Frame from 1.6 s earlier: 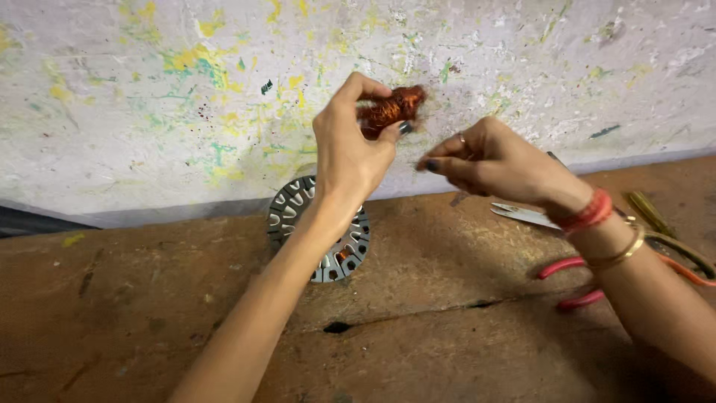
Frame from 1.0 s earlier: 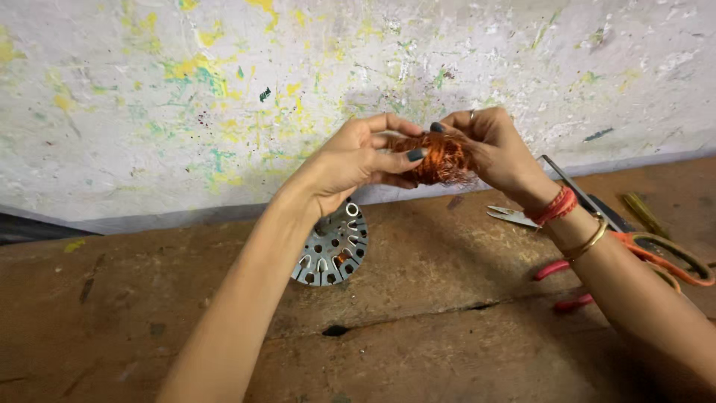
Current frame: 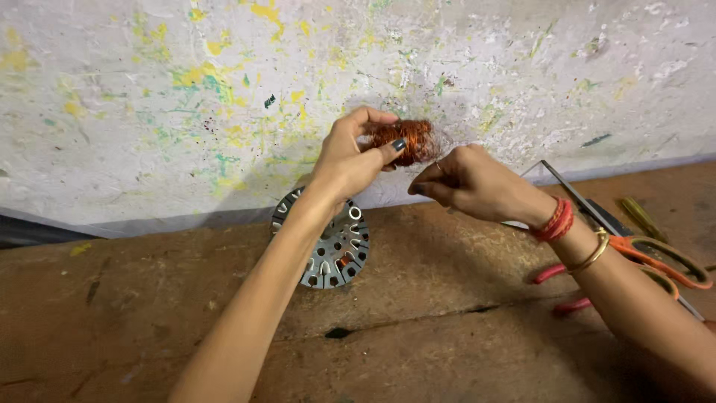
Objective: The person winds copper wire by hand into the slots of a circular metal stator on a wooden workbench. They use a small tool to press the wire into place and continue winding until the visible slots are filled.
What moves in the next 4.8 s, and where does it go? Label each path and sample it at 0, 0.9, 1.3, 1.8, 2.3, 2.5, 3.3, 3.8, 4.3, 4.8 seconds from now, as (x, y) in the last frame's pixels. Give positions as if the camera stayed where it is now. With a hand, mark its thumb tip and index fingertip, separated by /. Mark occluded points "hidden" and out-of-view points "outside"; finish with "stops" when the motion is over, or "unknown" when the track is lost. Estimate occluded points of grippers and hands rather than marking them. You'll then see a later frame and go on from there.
copper wire bundle: (402, 142) (415, 180) (408, 132) (402, 164) (431, 140) (394, 120) (426, 147) (382, 117) (407, 175) (423, 137)
left hand: (394, 149)/(394, 120) (406, 188)/(429, 161) (394, 136)/(396, 113) (403, 178)/(414, 148) (408, 149)/(417, 122) (385, 131)/(384, 108) (406, 158)/(414, 128) (375, 136)/(374, 104) (401, 187)/(424, 160) (406, 146)/(416, 122)
right hand: (423, 191)/(414, 192) (449, 144)/(443, 148) (430, 163)/(428, 175) (445, 160)/(448, 171) (433, 138)/(425, 149) (417, 156)/(417, 180) (438, 139)/(430, 145) (424, 176)/(412, 182) (443, 159)/(439, 165) (444, 153)/(432, 155)

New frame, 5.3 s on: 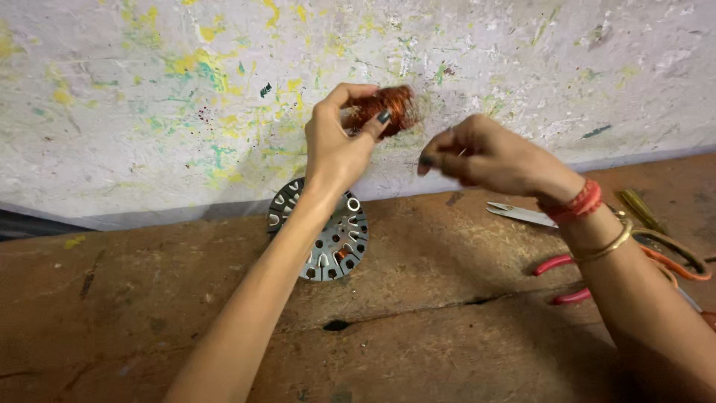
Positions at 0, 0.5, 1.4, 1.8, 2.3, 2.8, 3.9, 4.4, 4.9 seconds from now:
copper wire bundle: (385, 111) (417, 154) (397, 119) (400, 143) (429, 178) (440, 137) (407, 177) (401, 157) (431, 146)
left hand: (380, 121)/(377, 94) (400, 158)/(420, 129) (381, 126)/(389, 93) (393, 155)/(412, 129) (419, 185)/(445, 158) (416, 144)/(426, 117) (399, 186)/(422, 170) (388, 178)/(418, 153) (409, 159)/(433, 154)
right hand: (429, 163)/(426, 178) (455, 107)/(454, 106) (430, 154)/(425, 149) (429, 155)/(428, 154) (440, 130)/(438, 135) (435, 133)/(426, 141) (452, 157)/(449, 165) (474, 136)/(470, 146) (456, 120)/(447, 126)

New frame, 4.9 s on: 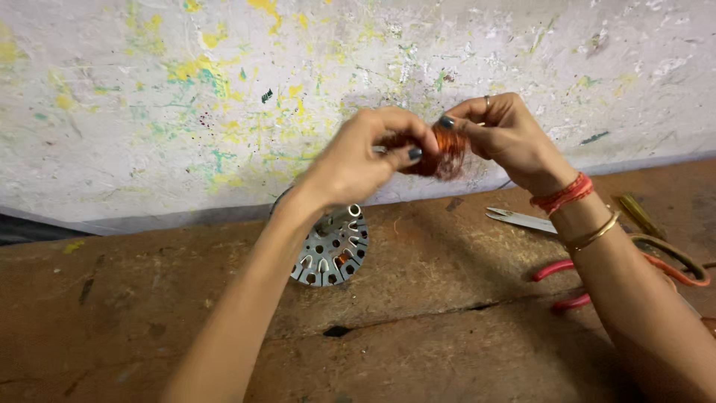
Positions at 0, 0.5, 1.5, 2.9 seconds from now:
copper wire bundle: (431, 151) (405, 110) (394, 147) (404, 99)
left hand: (409, 164)/(433, 159) (390, 130)/(377, 99) (379, 162)/(405, 134) (397, 114)/(409, 78)
right hand: (456, 126)/(446, 132) (427, 161)/(416, 164) (465, 131)/(458, 147) (468, 149)/(465, 163)

